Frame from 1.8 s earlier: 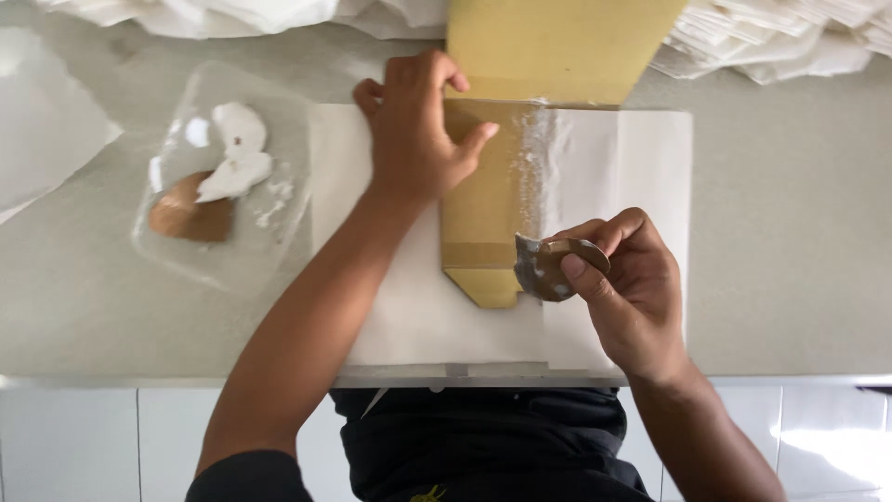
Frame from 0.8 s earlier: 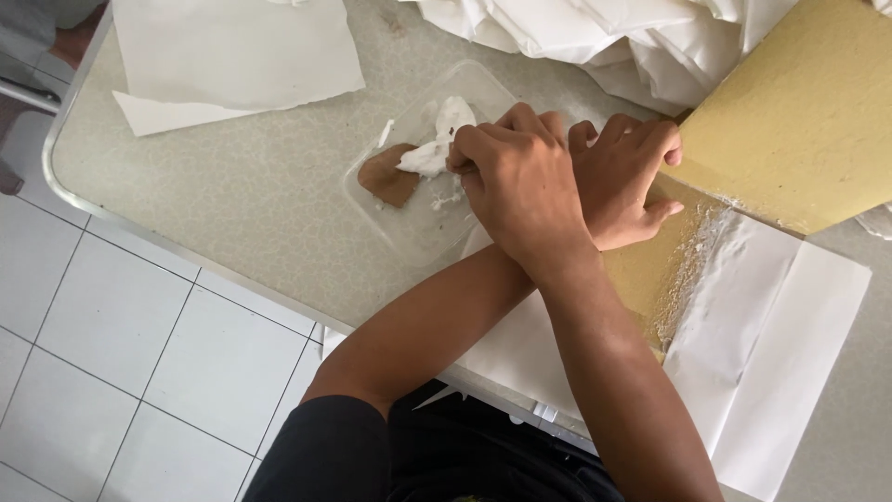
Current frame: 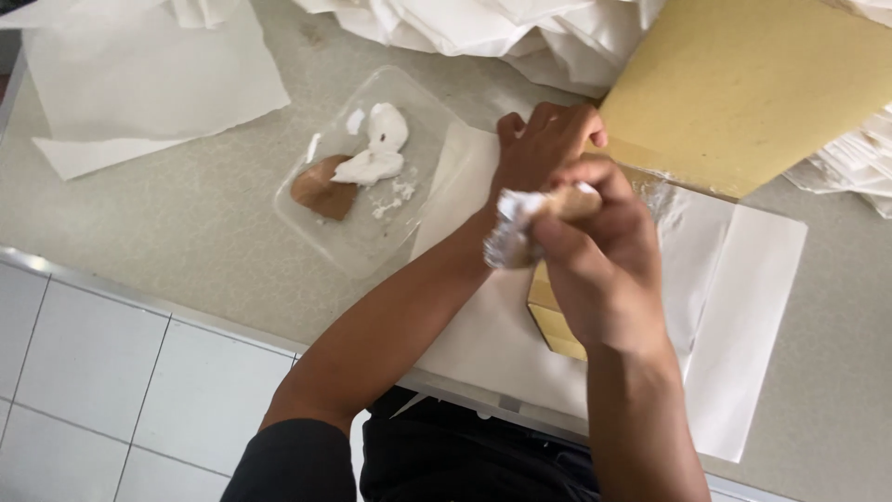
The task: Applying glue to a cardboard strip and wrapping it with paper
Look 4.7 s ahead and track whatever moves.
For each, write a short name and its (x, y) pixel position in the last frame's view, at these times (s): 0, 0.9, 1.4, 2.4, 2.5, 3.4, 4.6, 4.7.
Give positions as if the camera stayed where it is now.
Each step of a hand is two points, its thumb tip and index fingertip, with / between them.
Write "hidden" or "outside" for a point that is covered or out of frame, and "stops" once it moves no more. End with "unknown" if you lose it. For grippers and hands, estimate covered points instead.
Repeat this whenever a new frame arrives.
small brown glue spreader: (539, 219) (657, 337) (665, 330) (637, 388) hidden hidden hidden hidden
right hand: (545, 224)/(560, 186) (643, 344)/(632, 358) (640, 336)/(636, 350) (617, 408)/(612, 413) (626, 395)/(621, 405) (614, 425)/(608, 437) (612, 451)/(615, 468) (638, 390)/(628, 389)

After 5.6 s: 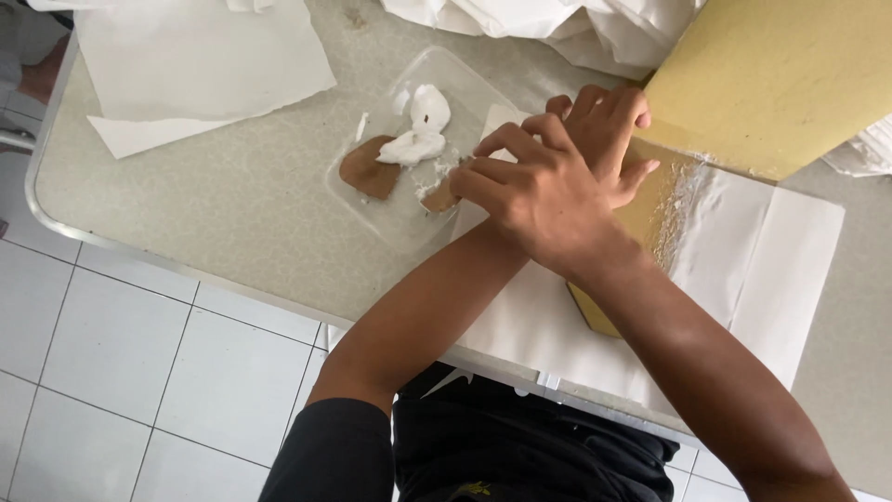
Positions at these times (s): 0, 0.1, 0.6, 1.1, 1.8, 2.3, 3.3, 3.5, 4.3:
small brown glue spreader: (445, 195) (450, 193) (504, 160) stops
white paper sheet: (557, 328) (557, 328) (557, 328) (675, 292) (671, 301) (672, 304) (683, 305) (683, 303) (694, 295)
left hand: (646, 167)/(635, 125) (646, 169)/(636, 124) (649, 160)/(634, 129) (646, 159)/(635, 128) (644, 158)/(635, 128) (637, 165)/(635, 127) (633, 164)/(634, 125) (646, 151)/(635, 121) (592, 54)/(579, 61)
right hand: (485, 160)/(464, 187) (486, 163)/(465, 186) (839, 182)/(840, 238) (742, 179)/(757, 179) (731, 190)/(738, 199) (763, 209)/(757, 202) (742, 177)/(748, 175) (750, 174)/(764, 169) (772, 179)/(788, 169)

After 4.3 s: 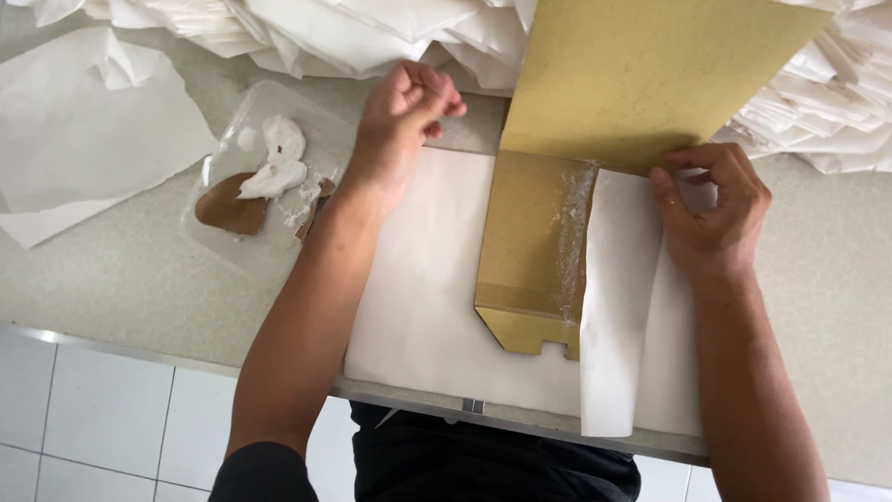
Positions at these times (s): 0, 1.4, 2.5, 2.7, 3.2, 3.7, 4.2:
white paper sheet: (616, 296) (454, 298) (536, 298) (535, 298) (529, 296) (600, 301) (460, 289)
left hand: (446, 87)/(439, 93) (427, 163)/(382, 200) (590, 196)/(562, 223) (592, 197)/(560, 223) (596, 184)/(566, 214) (584, 182)/(545, 214) (423, 147)/(377, 187)
right hand: (662, 175)/(674, 164) (666, 181)/(669, 164) (679, 186)/(678, 218) (670, 190)/(692, 215) (631, 188)/(665, 171) stops

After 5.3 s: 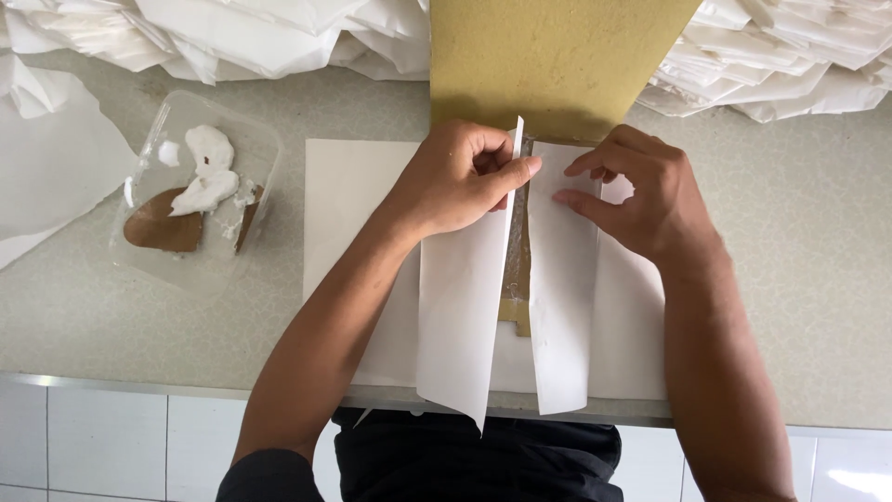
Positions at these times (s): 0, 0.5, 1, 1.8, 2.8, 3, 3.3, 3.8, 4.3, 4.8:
white paper sheet: (485, 279) (485, 281) (493, 277) (508, 276) stops
left hand: (528, 169)/(508, 196) (530, 173)/(511, 197) (540, 169)/(497, 198) (544, 166)/(507, 199) (539, 156)/(499, 192) (543, 160)/(506, 195) (547, 172)/(513, 204) (548, 173)/(516, 201) (547, 163)/(516, 195) (545, 158)/(517, 192)
right hand: (558, 196)/(571, 177) (554, 308)/(554, 192) (550, 239)/(552, 201) (549, 232)/(565, 184) (547, 243)/(551, 160) stops

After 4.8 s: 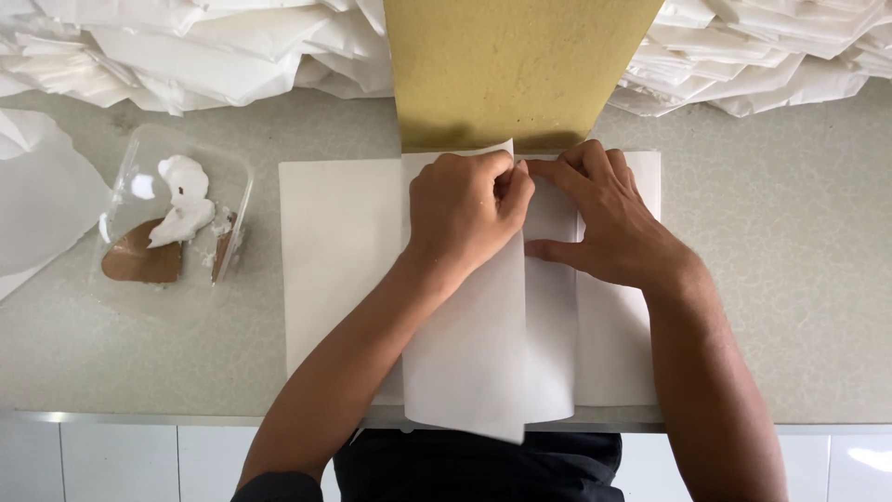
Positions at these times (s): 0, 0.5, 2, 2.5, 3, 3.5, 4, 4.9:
left hand: (515, 169)/(489, 204) (517, 177)/(491, 211) (516, 270)/(518, 258) unknown
right hand: (530, 252)/(522, 171) (531, 251)/(538, 171) (557, 184)/(560, 167) (556, 173)/(564, 154) (554, 171)/(564, 154) (548, 189)/(550, 165) (528, 227)/(543, 167) (506, 279)/(544, 187)

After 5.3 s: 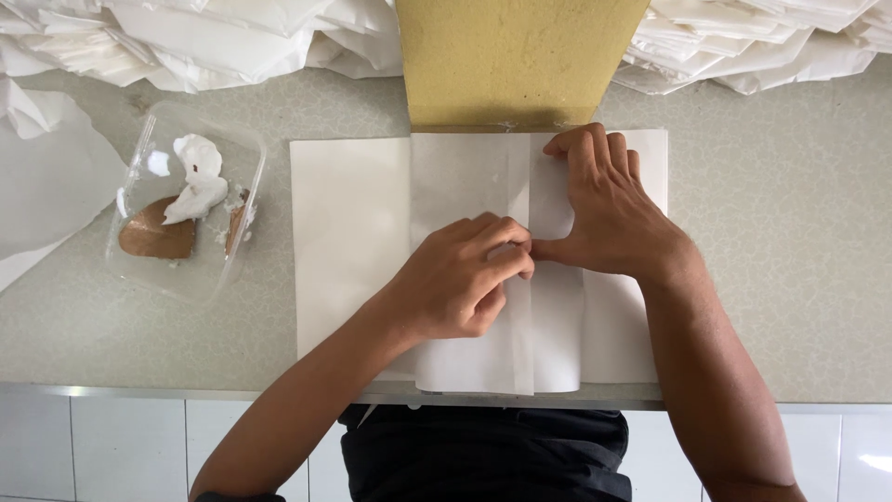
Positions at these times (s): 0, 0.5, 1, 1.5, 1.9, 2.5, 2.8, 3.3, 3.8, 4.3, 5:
left hand: (491, 272)/(520, 278) (494, 282)/(510, 282) (505, 274)/(515, 282) (516, 281)/(526, 284) (517, 288)/(525, 289) (475, 233)/(493, 228) (507, 284)/(505, 280) (524, 207)/(523, 185) (532, 349)/(526, 321) (527, 336)/(523, 308) (532, 401)/(515, 373)
right hand: (516, 259)/(556, 163) (549, 252)/(567, 179) (532, 360)/(542, 278) (534, 374)/(531, 294) (563, 311)/(561, 283) (545, 143)/(554, 144) (541, 140)/(552, 138) (585, 112)/(588, 120) (575, 117)/(585, 129) (576, 114)/(585, 128) (568, 124)/(577, 129)

